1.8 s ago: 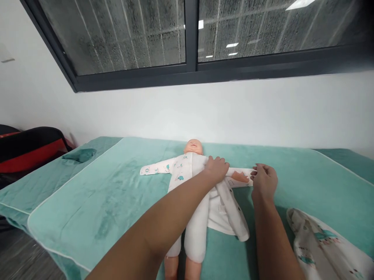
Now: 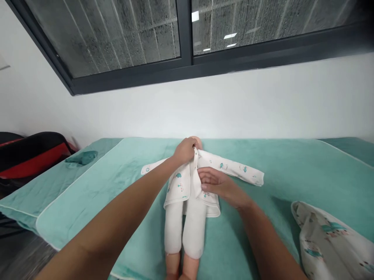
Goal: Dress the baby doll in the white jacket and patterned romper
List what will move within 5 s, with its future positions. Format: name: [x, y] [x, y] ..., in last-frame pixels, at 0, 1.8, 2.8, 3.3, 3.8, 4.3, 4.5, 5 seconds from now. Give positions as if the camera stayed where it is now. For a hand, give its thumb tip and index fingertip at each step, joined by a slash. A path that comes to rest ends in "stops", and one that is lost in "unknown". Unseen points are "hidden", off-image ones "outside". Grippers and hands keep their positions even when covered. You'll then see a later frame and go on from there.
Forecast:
baby doll: [190, 191] [192, 171] stops
white baby jacket: [193, 176] [197, 159] stops
patterned romper pants: [330, 245] [330, 245] outside outside outside hidden hidden outside
right hand: [203, 185]/[198, 172] [236, 192]/[238, 176] unknown

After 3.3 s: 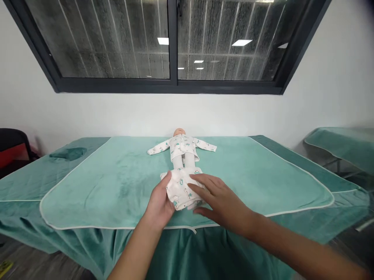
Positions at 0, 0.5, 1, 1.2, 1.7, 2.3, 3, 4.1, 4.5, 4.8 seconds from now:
patterned romper pants: [184, 189] [197, 176] [181, 174] [185, 175] [181, 174] [183, 179] [180, 181] [186, 188] [187, 175] [187, 172]
left hand: [174, 171]/[185, 171] [192, 168]/[192, 152] [180, 150]/[180, 152] [178, 140]/[177, 146] [182, 148]/[177, 146] [188, 147]/[187, 152] [183, 153]/[185, 152] [194, 164]/[194, 166] [194, 149]/[195, 150] [193, 148]/[192, 149]
right hand: [198, 208]/[188, 185] [190, 159]/[184, 157] [194, 158]/[179, 141] [191, 151]/[181, 141] [200, 139]/[201, 136] [192, 142]/[196, 143] [182, 151]/[178, 153] [198, 167]/[197, 169] [199, 154]/[198, 157] [198, 149]/[199, 153]

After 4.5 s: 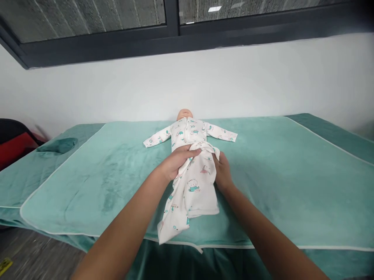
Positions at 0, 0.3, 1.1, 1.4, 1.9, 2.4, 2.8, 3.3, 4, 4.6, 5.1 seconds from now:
patterned romper pants: [192, 187] [191, 179] [191, 181] [190, 183] [190, 179] [183, 180] [181, 176] [183, 175] [182, 172] [181, 173] [184, 171]
left hand: [204, 152]/[204, 152] [201, 148]/[200, 148] [191, 164]/[195, 148] [190, 167]/[196, 153] [188, 157]/[194, 150] [182, 159]/[179, 155] [181, 155]/[180, 157] [180, 153]/[178, 154] [179, 153]/[179, 152] [176, 152]/[176, 153] [180, 157]/[180, 153]
right hand: [211, 153]/[209, 155] [210, 144]/[210, 149] [206, 152]/[205, 148] [205, 168]/[202, 155] [208, 156]/[210, 154] [189, 161]/[191, 154] [185, 150]/[185, 152] [185, 147]/[190, 149] [184, 150]/[187, 150] [181, 165]/[177, 159] [182, 158]/[182, 156]

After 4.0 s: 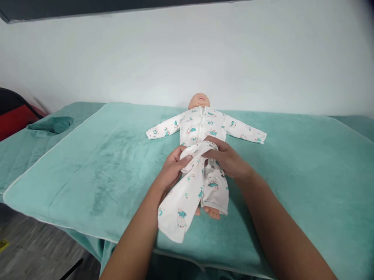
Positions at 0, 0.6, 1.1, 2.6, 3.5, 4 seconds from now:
patterned romper pants: [195, 185] [194, 187] [198, 185] [201, 207] [197, 209] [195, 191]
left hand: [193, 157]/[191, 154] [189, 156]/[187, 154] [195, 164]/[193, 156] [182, 224]/[178, 224] [172, 184]/[175, 181] [181, 149]/[178, 156]
right hand: [201, 154]/[203, 153] [194, 176]/[188, 164] [197, 167]/[196, 161] [197, 192]/[196, 192] [196, 193]/[195, 184] [198, 173]/[197, 175]

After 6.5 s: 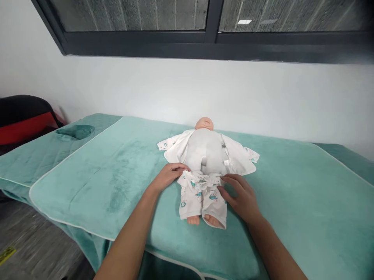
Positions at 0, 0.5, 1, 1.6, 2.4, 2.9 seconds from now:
baby doll: [205, 159] [205, 159] [203, 150] [207, 149] [206, 150] [203, 150]
patterned romper pants: [202, 196] [204, 191] [205, 178] [211, 180] [210, 181] [203, 180]
left hand: [186, 172]/[191, 172] [182, 170]/[184, 170] [182, 149]/[181, 150] [191, 147]/[190, 150] [192, 151]/[190, 152] [188, 145]/[187, 149]
right hand: [221, 188]/[221, 180] [225, 178]/[222, 172] unknown

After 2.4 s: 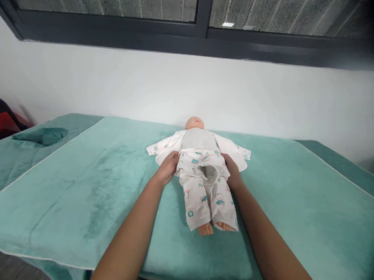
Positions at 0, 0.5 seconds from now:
left hand: [186, 156]/[184, 158] [182, 149]/[180, 153]
right hand: [215, 166]/[216, 157] [212, 154]/[216, 151]

